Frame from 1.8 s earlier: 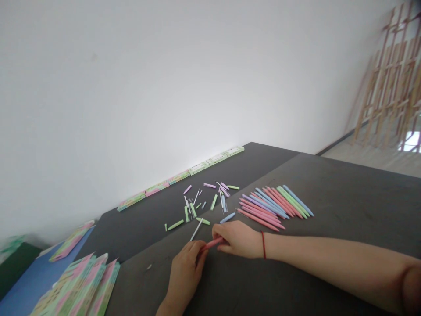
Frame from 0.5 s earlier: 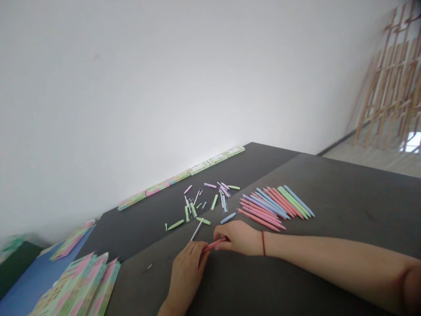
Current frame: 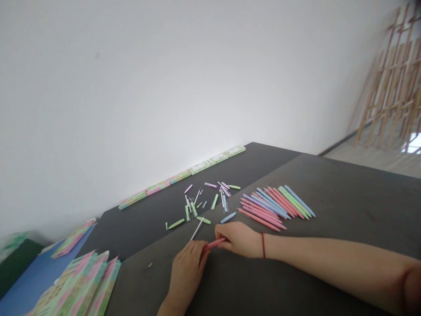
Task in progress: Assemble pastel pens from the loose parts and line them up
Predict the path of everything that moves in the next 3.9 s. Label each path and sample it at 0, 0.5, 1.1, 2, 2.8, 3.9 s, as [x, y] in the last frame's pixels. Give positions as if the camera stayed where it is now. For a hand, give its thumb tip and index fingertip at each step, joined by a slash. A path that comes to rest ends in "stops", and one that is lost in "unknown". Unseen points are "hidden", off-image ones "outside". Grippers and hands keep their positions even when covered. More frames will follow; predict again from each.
pink pen: [210, 246] [210, 245] [210, 248] [209, 249] [176, 258] [179, 256]
left hand: [207, 250]/[208, 250] [208, 250]/[208, 250] [209, 251]/[209, 251] [208, 252]/[210, 248] [151, 241]/[157, 264] [153, 240]/[159, 258]
right hand: [218, 246]/[220, 241] [216, 247]/[219, 242] [214, 247]/[219, 244] [214, 249]/[220, 253] [208, 252]/[207, 261] [209, 274]/[209, 273]

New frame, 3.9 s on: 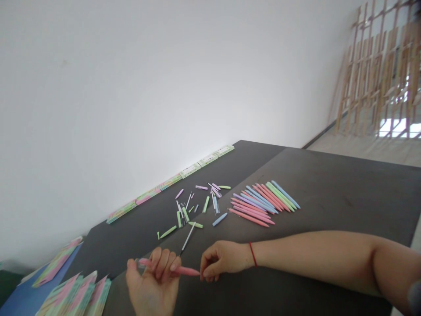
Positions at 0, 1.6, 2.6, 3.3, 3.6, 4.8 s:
pink pen: [170, 268] [194, 256] [192, 258] [190, 268] [190, 273] [208, 259]
left hand: [141, 254]/[147, 274] [177, 272]/[177, 269] [173, 270]/[174, 293] unknown
right hand: [202, 281]/[202, 279] [209, 249]/[207, 247] [208, 249]/[207, 245] [209, 261]/[208, 261] [212, 275]/[211, 283] [196, 252]/[200, 268]

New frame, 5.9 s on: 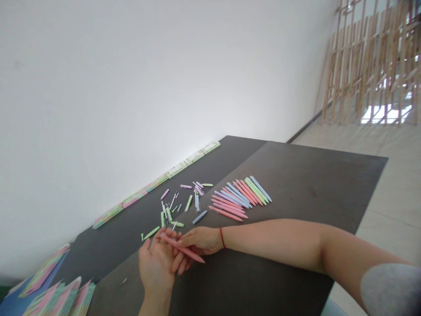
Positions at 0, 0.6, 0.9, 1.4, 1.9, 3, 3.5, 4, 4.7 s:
pink pen: [182, 248] [187, 224] [174, 236] [223, 217] [225, 209] [216, 217] stops
blue tapered pen front section: [200, 217] [200, 217] [200, 217] [200, 217] [200, 217] hidden hidden [189, 229] [191, 234]
white ink refill: [165, 240] [165, 240] [165, 240] [165, 240] [165, 240] [165, 240] [165, 240] [177, 235] [174, 234]
left hand: [157, 237]/[165, 234] [177, 235]/[182, 225] [174, 234]/[179, 226] [170, 231]/[175, 224] [171, 230]/[176, 224] [156, 240]/[159, 233] [169, 243]/[167, 237] [173, 244]/[176, 245] [180, 249]/[182, 238]
right hand: [173, 244]/[175, 255] [186, 221]/[185, 225] [186, 239]/[192, 238] [210, 218]/[214, 215] [216, 210]/[214, 205] [196, 217]/[196, 218] [190, 229]/[190, 230] [192, 222]/[188, 226] [196, 230]/[194, 229]

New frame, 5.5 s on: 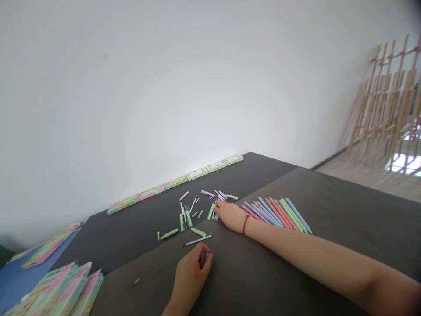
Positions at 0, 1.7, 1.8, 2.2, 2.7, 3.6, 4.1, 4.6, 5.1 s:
blue tapered pen front section: [207, 255] [214, 261] [204, 261] [198, 256] stops
blue pen rear barrel: [216, 216] hidden [238, 287] [235, 278] [236, 280] [226, 269] [222, 281] [222, 277] [222, 274]
small translucent pen part: hidden hidden hidden hidden hidden [210, 245] [213, 238] [215, 234] [215, 234]
right hand: [221, 213]/[217, 215] [218, 264]/[214, 260] [212, 259]/[211, 255] [208, 233]/[206, 232] [182, 209]/[183, 203] [211, 245]/[212, 242] [220, 238]/[217, 237] [202, 214]/[200, 214] [204, 220]/[202, 220]

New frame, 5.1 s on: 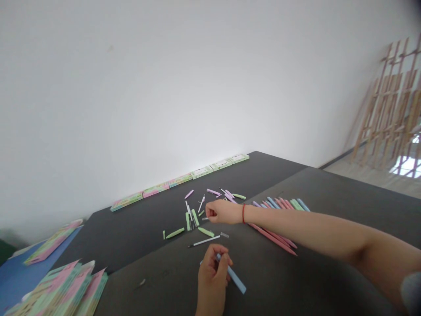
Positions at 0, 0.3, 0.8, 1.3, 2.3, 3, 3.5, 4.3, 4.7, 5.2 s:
blue pen rear barrel: [234, 276] [234, 277] [235, 272] [237, 271] [224, 247] [233, 260] [222, 270] [202, 289] stops
white ink refill: [205, 241] [205, 241] [205, 241] [205, 241] [205, 241] [205, 241] [204, 241] [227, 246] [237, 252] [248, 301]
small blue pen plunger: [205, 219] [227, 248] [230, 248] [230, 250] [238, 236] hidden hidden hidden hidden hidden
left hand: [226, 253]/[226, 254] [225, 250]/[222, 246] [224, 253]/[224, 256] [223, 252]/[226, 254] [220, 252]/[215, 247] [231, 266]/[237, 259] [231, 267]/[233, 279] [228, 261]/[231, 259] [239, 275]/[242, 280] [239, 267]/[243, 288]
right hand: [212, 219]/[210, 219] [234, 249]/[230, 247] [234, 251]/[227, 252] [233, 255]/[229, 253] [242, 239]/[239, 239] [240, 247]/[223, 242] [222, 241]/[220, 239] [232, 248]/[233, 252] [245, 260]/[243, 262] [233, 251]/[233, 254]

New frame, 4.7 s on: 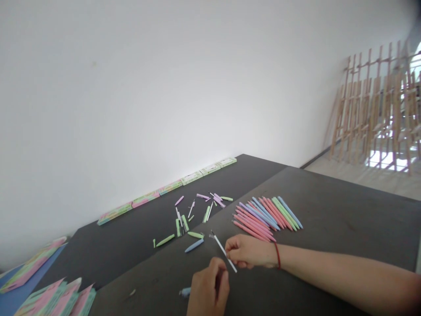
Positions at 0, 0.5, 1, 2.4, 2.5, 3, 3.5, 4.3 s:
blue pen rear barrel: [187, 291] [187, 291] [187, 291] [187, 291] [187, 291] [187, 291] [187, 291] [208, 269]
white ink refill: [224, 252] [233, 295] [236, 301] [232, 302] [233, 302] [231, 303] [231, 305] [226, 245]
left hand: [225, 273]/[228, 278] [225, 266]/[229, 285] [241, 279]/[232, 287] [234, 274]/[227, 285] [235, 275]/[227, 284] [236, 277]/[229, 285] [234, 276]/[229, 286] [209, 268]/[210, 269]
right hand: [231, 259]/[229, 261] [221, 252]/[221, 255] [201, 234]/[201, 233] [233, 270]/[230, 266] [232, 272]/[231, 267] [230, 274]/[231, 269] [231, 275]/[232, 273] [233, 229]/[235, 230]

